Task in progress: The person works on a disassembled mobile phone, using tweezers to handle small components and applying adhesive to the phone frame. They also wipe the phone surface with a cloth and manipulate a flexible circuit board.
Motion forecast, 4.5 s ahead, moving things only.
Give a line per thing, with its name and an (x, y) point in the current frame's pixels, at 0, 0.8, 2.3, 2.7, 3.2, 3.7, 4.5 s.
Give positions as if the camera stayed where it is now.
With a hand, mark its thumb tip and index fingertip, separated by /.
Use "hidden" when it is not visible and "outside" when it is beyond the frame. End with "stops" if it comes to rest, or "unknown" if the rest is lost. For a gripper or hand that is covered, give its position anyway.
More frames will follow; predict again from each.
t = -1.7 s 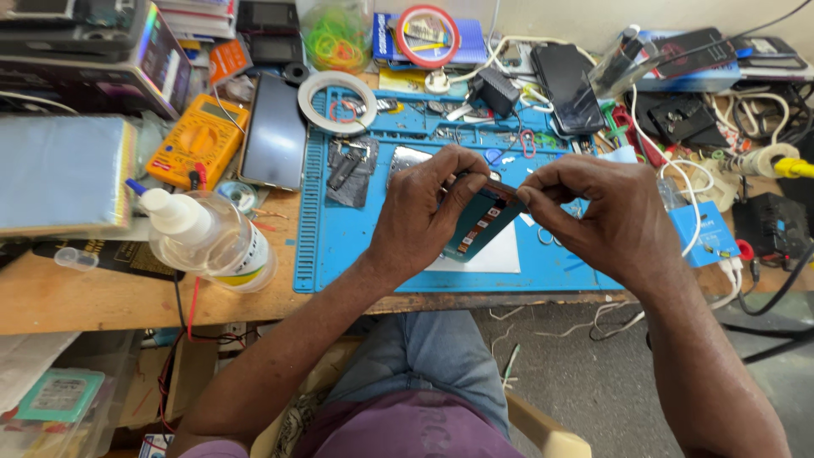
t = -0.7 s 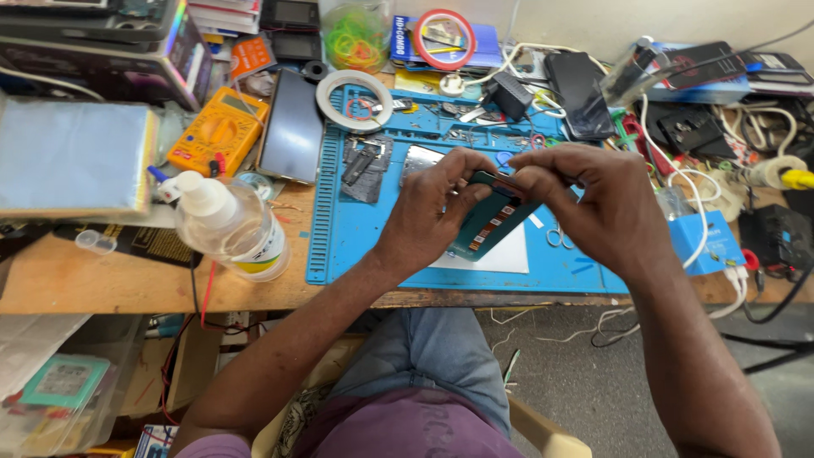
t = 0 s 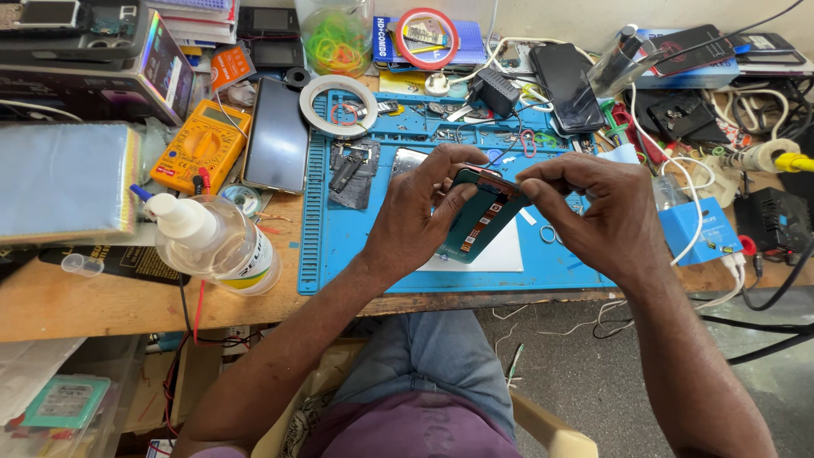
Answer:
left hand: (475, 187)/(482, 161) (470, 186)/(481, 171) (476, 200)/(470, 185) (475, 199)/(470, 184) (472, 194)/(464, 182) (476, 177)/(468, 166) (445, 222)/(450, 209)
right hand: (527, 185)/(526, 173) (518, 209)/(513, 194) (480, 186)/(486, 186) (495, 186)/(503, 181) (500, 198)/(511, 187) (504, 186)/(510, 168) (543, 248)/(547, 220)

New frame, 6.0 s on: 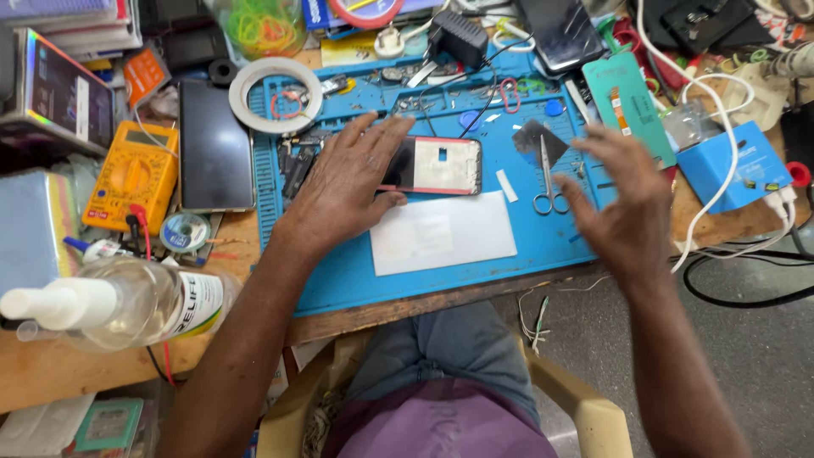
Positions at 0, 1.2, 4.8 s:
phone frame with red tape strips: (420, 165) (452, 226) (452, 226)
clear Relife spray bottle: (134, 305) (134, 305) outside
left hand: (401, 203)/(403, 119) (198, 328)/outside outside
right hand: (561, 178)/(584, 147) (512, 177)/(516, 162) (500, 201)/(503, 188)

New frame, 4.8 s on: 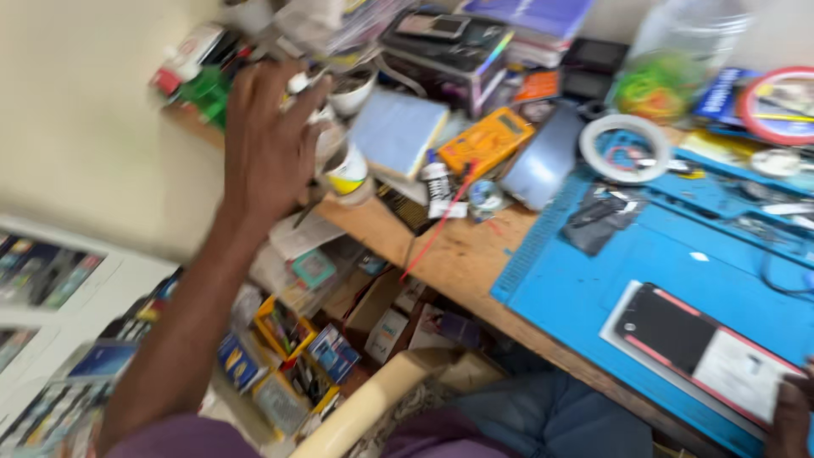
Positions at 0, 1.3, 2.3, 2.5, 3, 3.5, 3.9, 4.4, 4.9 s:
clear Relife spray bottle: (333, 150) (328, 170) stops
glue tube with blue cap: (440, 187) (592, 392) outside outside outside outside (593, 411) (503, 231) (526, 229)
left hand: (327, 134)/(338, 105) (566, 387)/(555, 343) outside/(668, 444) outside/(658, 441) (599, 432)/(609, 420) (584, 433)/(595, 432) (523, 356)/(528, 356) (463, 243)/(458, 237) (586, 337)/(633, 264)
right hand: (765, 385)/(785, 376) (616, 433)/(673, 389) outside/(728, 442) outside/(698, 442) outside outside (625, 444)/(617, 412) outside outside

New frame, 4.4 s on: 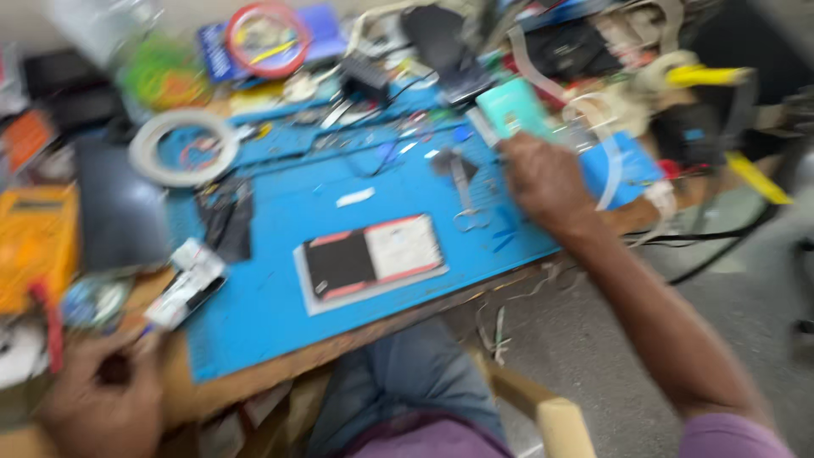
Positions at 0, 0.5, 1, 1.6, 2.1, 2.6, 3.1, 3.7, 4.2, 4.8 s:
phone frame with red tape strips: (373, 257) (373, 257) (373, 257) (364, 234) (366, 237) (368, 243) (371, 245) (376, 251) stops
long flat metal scraper tool: (485, 129) (509, 134) (441, 235) (399, 239) (398, 264) (389, 267) (389, 268) (378, 277) (381, 286) (372, 268)
left hand: (151, 341)/(137, 342) (306, 321)/(272, 244) (310, 298)/(302, 230) (307, 299)/(305, 234) (307, 299)/(305, 235) (314, 301)/(308, 241) (317, 302)/(311, 243) (311, 305)/(314, 247) stops
right hand: (509, 158)/(504, 143) (505, 174)/(501, 154) (408, 253)/(413, 241) (361, 263)/(361, 253) (349, 279)/(345, 267) (346, 287)/(343, 272) (346, 287)/(342, 274) (333, 290)/(332, 283) (333, 296)/(335, 287) (335, 286)/(331, 278)

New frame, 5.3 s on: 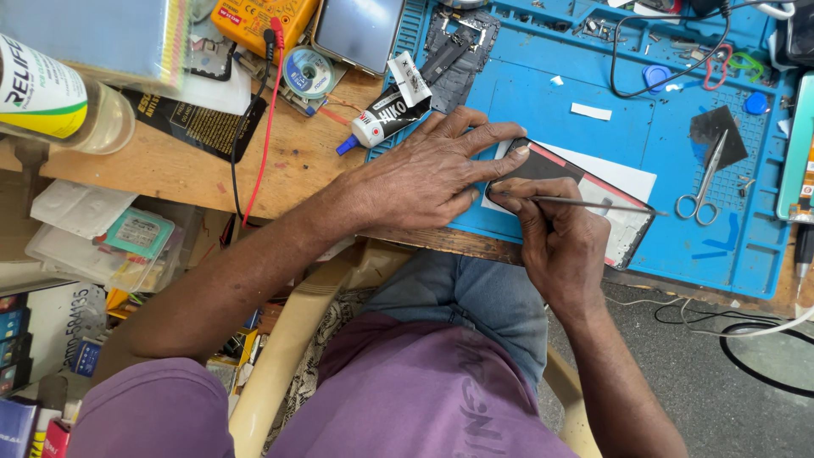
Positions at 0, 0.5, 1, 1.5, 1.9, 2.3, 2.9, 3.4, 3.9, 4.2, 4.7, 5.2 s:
long flat metal scraper tool: (579, 202) (577, 193) (560, 212) (546, 229) (592, 201) (587, 206) (589, 194) (597, 192) (600, 190) (602, 189) (583, 184) (574, 192)
left hand: (472, 191)/(523, 152) (470, 190)/(523, 157) (465, 193)/(523, 160) (467, 195)/(525, 163) (470, 204)/(520, 159) stops

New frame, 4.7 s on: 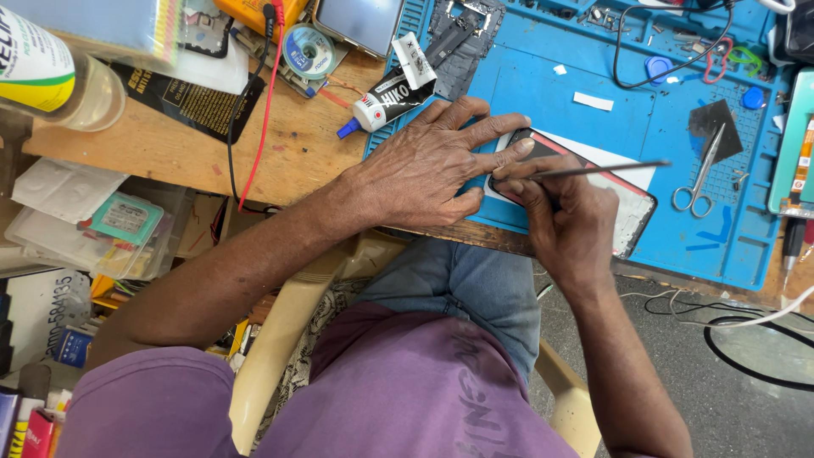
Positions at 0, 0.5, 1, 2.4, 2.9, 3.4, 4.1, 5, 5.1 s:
phone frame with red tape strips: (575, 190) (571, 195) (574, 190) (575, 173) (577, 177) (575, 181) (575, 181) (579, 175) (579, 174)
long flat metal scraper tool: (585, 170) (576, 179) (573, 191) (589, 219) (534, 261) (559, 298) (622, 253) (600, 235) (600, 235)
left hand: (476, 192)/(524, 143) (474, 191)/(526, 143) (491, 174)/(526, 142) (486, 179)/(512, 136) (486, 181)/(513, 138) (507, 196)/(548, 167) (489, 219)/(516, 161) (501, 175)/(532, 123) (502, 174)/(535, 119)
right hand: (519, 178)/(520, 171) (516, 181)/(514, 176) (520, 184)/(514, 179) (519, 196)/(528, 192) (502, 211)/(506, 214) (555, 335)/(593, 261) (575, 231)/(564, 215) (537, 211)/(546, 198) (536, 212)/(543, 197)

